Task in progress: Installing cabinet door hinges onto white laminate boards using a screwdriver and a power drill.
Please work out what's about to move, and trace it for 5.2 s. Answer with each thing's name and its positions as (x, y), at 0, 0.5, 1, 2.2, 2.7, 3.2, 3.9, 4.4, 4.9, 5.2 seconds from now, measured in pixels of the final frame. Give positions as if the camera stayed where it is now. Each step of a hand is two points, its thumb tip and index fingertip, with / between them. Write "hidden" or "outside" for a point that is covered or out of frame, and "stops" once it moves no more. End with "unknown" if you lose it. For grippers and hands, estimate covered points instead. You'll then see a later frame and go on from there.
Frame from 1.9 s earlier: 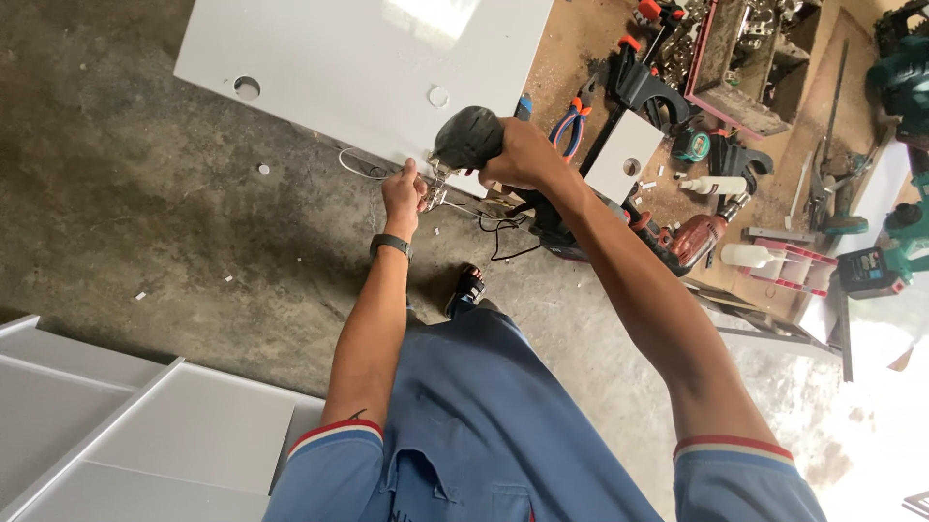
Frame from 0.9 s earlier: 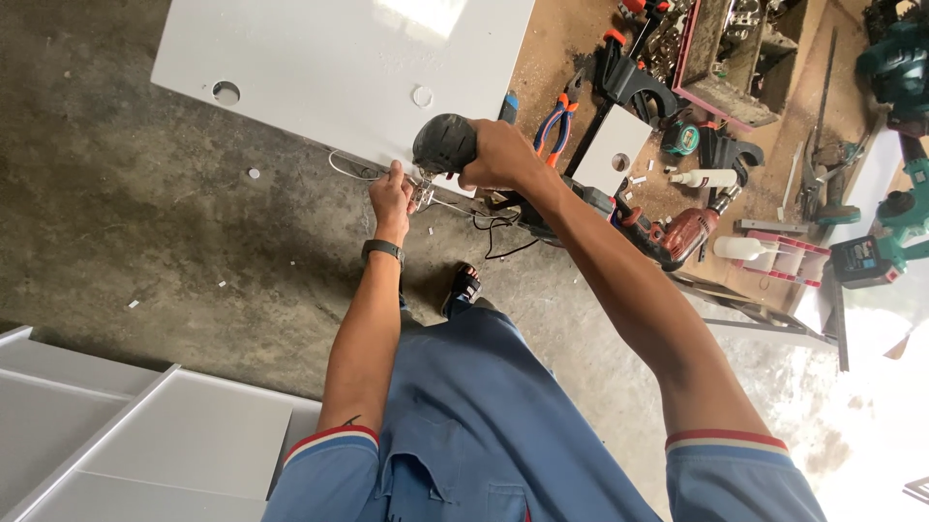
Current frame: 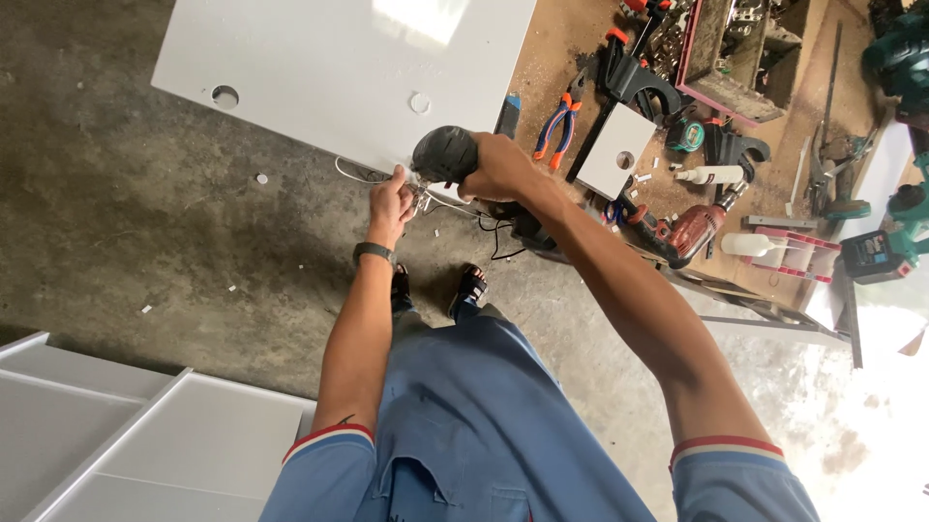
dark green cordless impact driver: (454, 160) (458, 162) (461, 158) (692, 373) (837, 381) (857, 335) (822, 340) (842, 319) (739, 241) (551, 111)
metal cabinet hinge: (420, 194) (469, 157) stops
metal cabinet hinge: hidden hidden hidden hidden hidden hidden (803, 31) (728, 73) (359, 202) (290, 191)
left hand: (399, 164)/(400, 192) (400, 154)/(397, 175) (402, 155)/(397, 169) (596, 181)/(604, 184) (786, 208)/(770, 220) (833, 191)/(815, 199) (769, 54)/(783, 57) (733, 72)/(722, 69) (358, 199)/(341, 188) (274, 172)/(287, 175)
right hand: (472, 193)/(462, 162) (470, 197)/(459, 165) (482, 191)/(465, 157) (609, 371)/(666, 329) (742, 366)/(790, 339) (769, 326)/(812, 303) (756, 337)/(777, 332) (774, 319)/(780, 308) (687, 260)/(707, 222) (533, 159)/(584, 49)

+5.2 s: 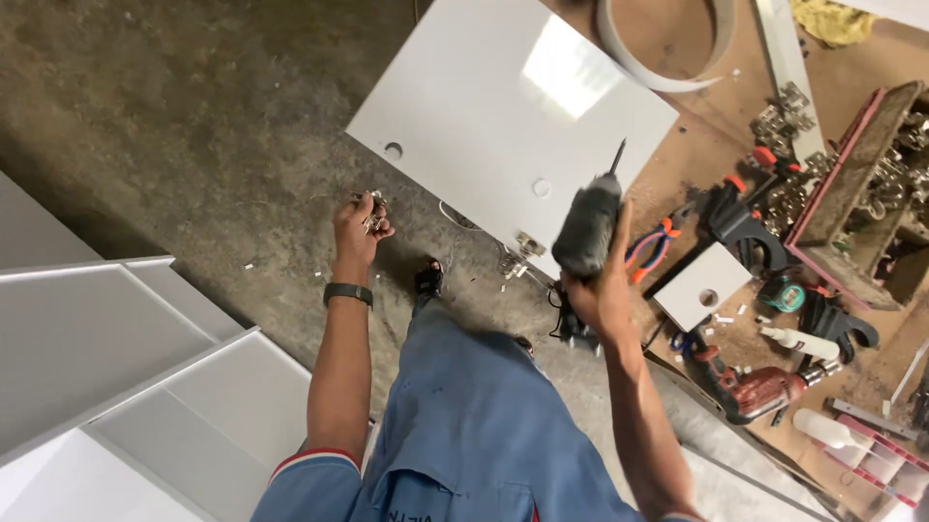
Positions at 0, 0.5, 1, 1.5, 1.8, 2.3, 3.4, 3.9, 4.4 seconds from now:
dark green cordless impact driver: (588, 239) (532, 136) (525, 140) (528, 138) (533, 135) (532, 134) (525, 139) stops
metal cabinet hinge: (374, 213) (366, 201) hidden hidden hidden hidden (395, 151) (410, 169) (413, 165)
left hand: (370, 196)/(378, 201) (366, 189)/(367, 186) (380, 148)/(355, 144) (399, 155)/(371, 138) (397, 156)/(369, 137) (388, 143)/(369, 146) (384, 164)/(390, 167) (406, 183)/(402, 179) (411, 166)/(405, 182)
right hand: (568, 268)/(634, 204) (526, 178)/(535, 107) (524, 179)/(536, 110) (526, 183)/(535, 111) (527, 185)/(535, 111) (525, 185)/(535, 109) (415, 132)/(414, 143) (441, 210)/(418, 169) (460, 195)/(440, 156)

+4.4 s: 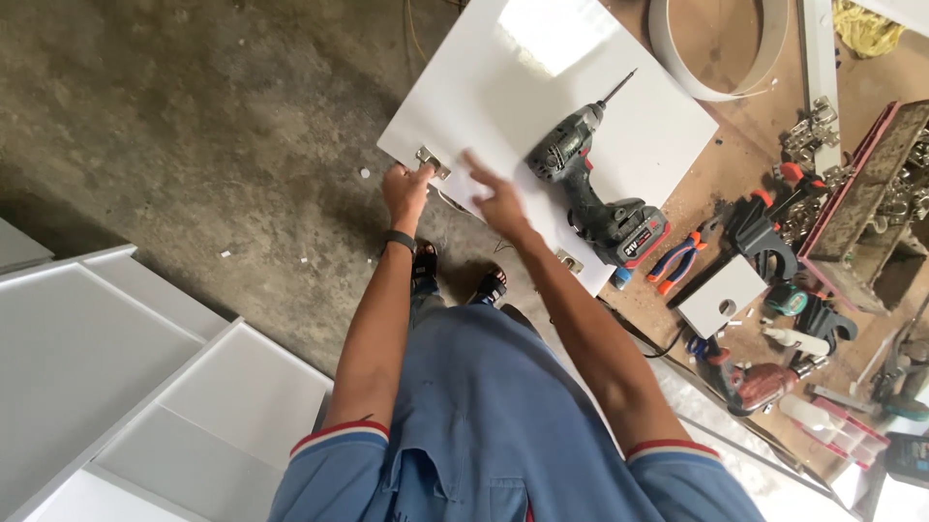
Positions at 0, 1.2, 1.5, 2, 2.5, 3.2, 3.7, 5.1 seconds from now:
dark green cordless impact driver: (573, 162) (566, 176) (490, 158) (451, 140) (447, 137) (444, 130) (438, 130) (434, 131)
metal cabinet hinge: (430, 164) (415, 162) (403, 164) (399, 160) (403, 159) (405, 158) (410, 160) (415, 156)
right hand: (486, 203)/(466, 160) (539, 214)/(558, 133) (487, 195)/(484, 143) (453, 179)/(447, 141) (451, 179)/(444, 138) (458, 175)/(445, 124) (462, 172)/(443, 124) (465, 171)/(436, 115)

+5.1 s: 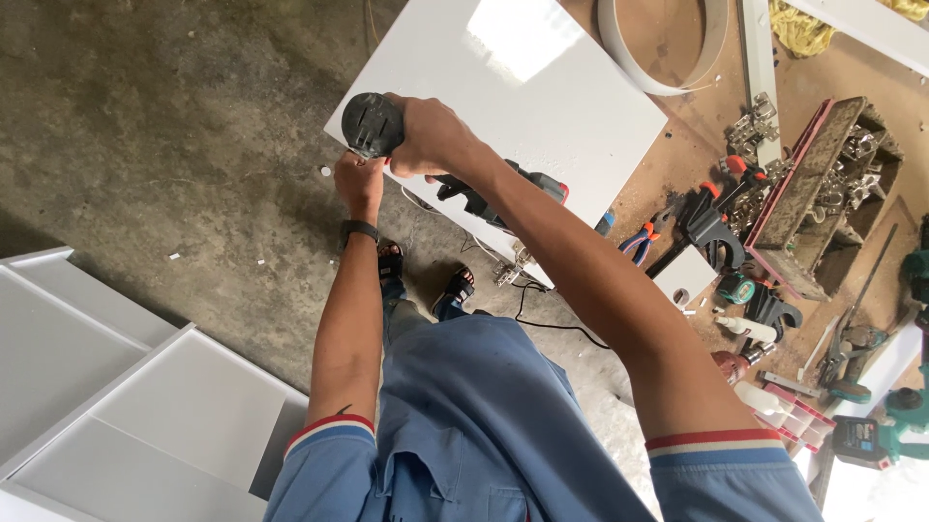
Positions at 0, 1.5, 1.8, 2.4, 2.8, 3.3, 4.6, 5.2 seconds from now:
dark green cordless impact driver: (380, 128) (748, 466) outside outside outside (683, 496) (699, 438) (740, 450)
metal cabinet hinge: (359, 154) hidden hidden hidden (557, 144) stops
pink screw tray: (793, 416) (793, 416) (793, 416) (830, 493) (823, 399) (638, 182) (680, 160) (689, 138)
left hand: (380, 155)/(366, 170) (514, 240)/(517, 223) (815, 445)/(818, 438) (793, 447)/(800, 444) (813, 382)/(808, 372) (643, 186)/(632, 176) (712, 140)/(710, 139) (771, 196)/(770, 206)
right hand: (413, 168)/(382, 111) (721, 482)/(768, 456) outside/(747, 506) outside/(696, 517) outside/(692, 513) (666, 507)/(701, 472) (681, 436)/(727, 419) (717, 456)/(772, 425)

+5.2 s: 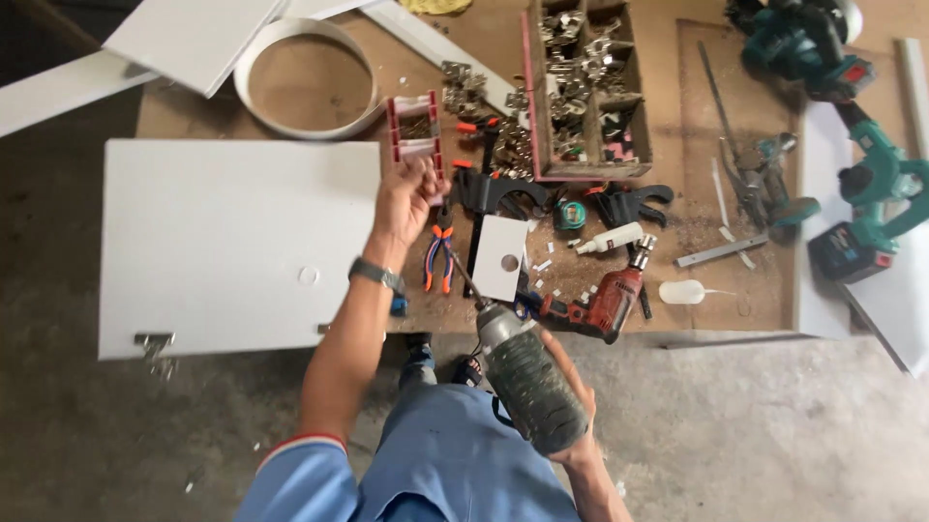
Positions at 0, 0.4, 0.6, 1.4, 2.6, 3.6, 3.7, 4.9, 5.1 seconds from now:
dark green cordless impact driver: (530, 380) (521, 409) (458, 411) (217, 358) (164, 346) (164, 347) (165, 349) (174, 333) (294, 320)
metal cabinet hinge: (157, 352) (157, 352) (157, 352) (157, 352) (60, 403) (61, 401) (59, 401) (157, 362) (171, 360)
left hand: (421, 161)/(428, 166) (384, 319)/(402, 325) (319, 362)/(340, 363) (223, 344)/(240, 325) (217, 334)/(220, 357) (215, 337)/(219, 356) (215, 336)/(218, 358) (246, 321)/(245, 326) (217, 322)/(224, 319)
right hand: (511, 401)/(549, 334) (510, 446)/(518, 368) (463, 447)/(450, 378) (226, 387)/(222, 362) (180, 367)/(173, 341) (182, 367)/(169, 335) (185, 367)/(167, 333) (208, 354)/(156, 307) (313, 351)/(285, 284)

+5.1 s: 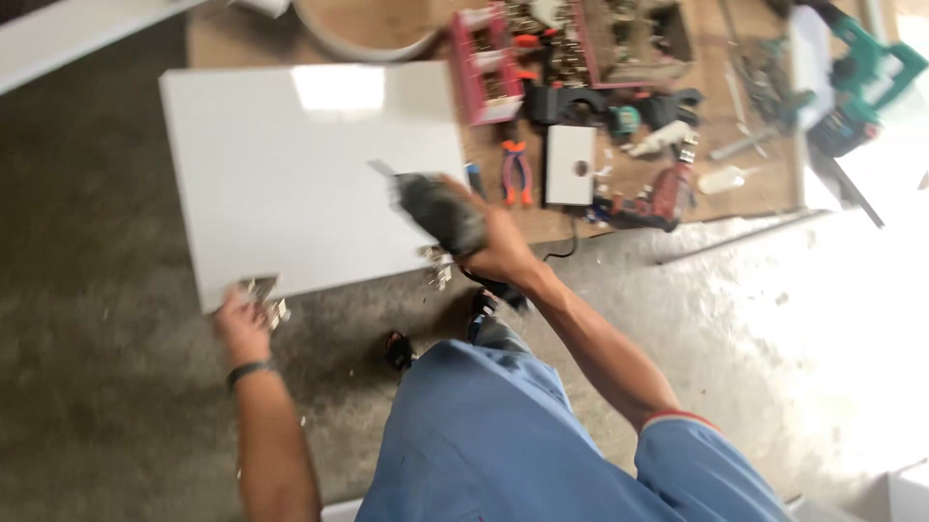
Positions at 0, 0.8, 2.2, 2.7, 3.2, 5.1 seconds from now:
dark green cordless impact driver: (440, 218) (644, 163) hidden hidden hidden hidden
white laminate cabinet door: (319, 177) (306, 145) (433, 424) outside outside outside
left hand: (236, 288)/(241, 287) (264, 234)/(248, 250) outside outside outside outside
right hand: (452, 252)/(440, 176) (632, 143)/(688, 116) unknown

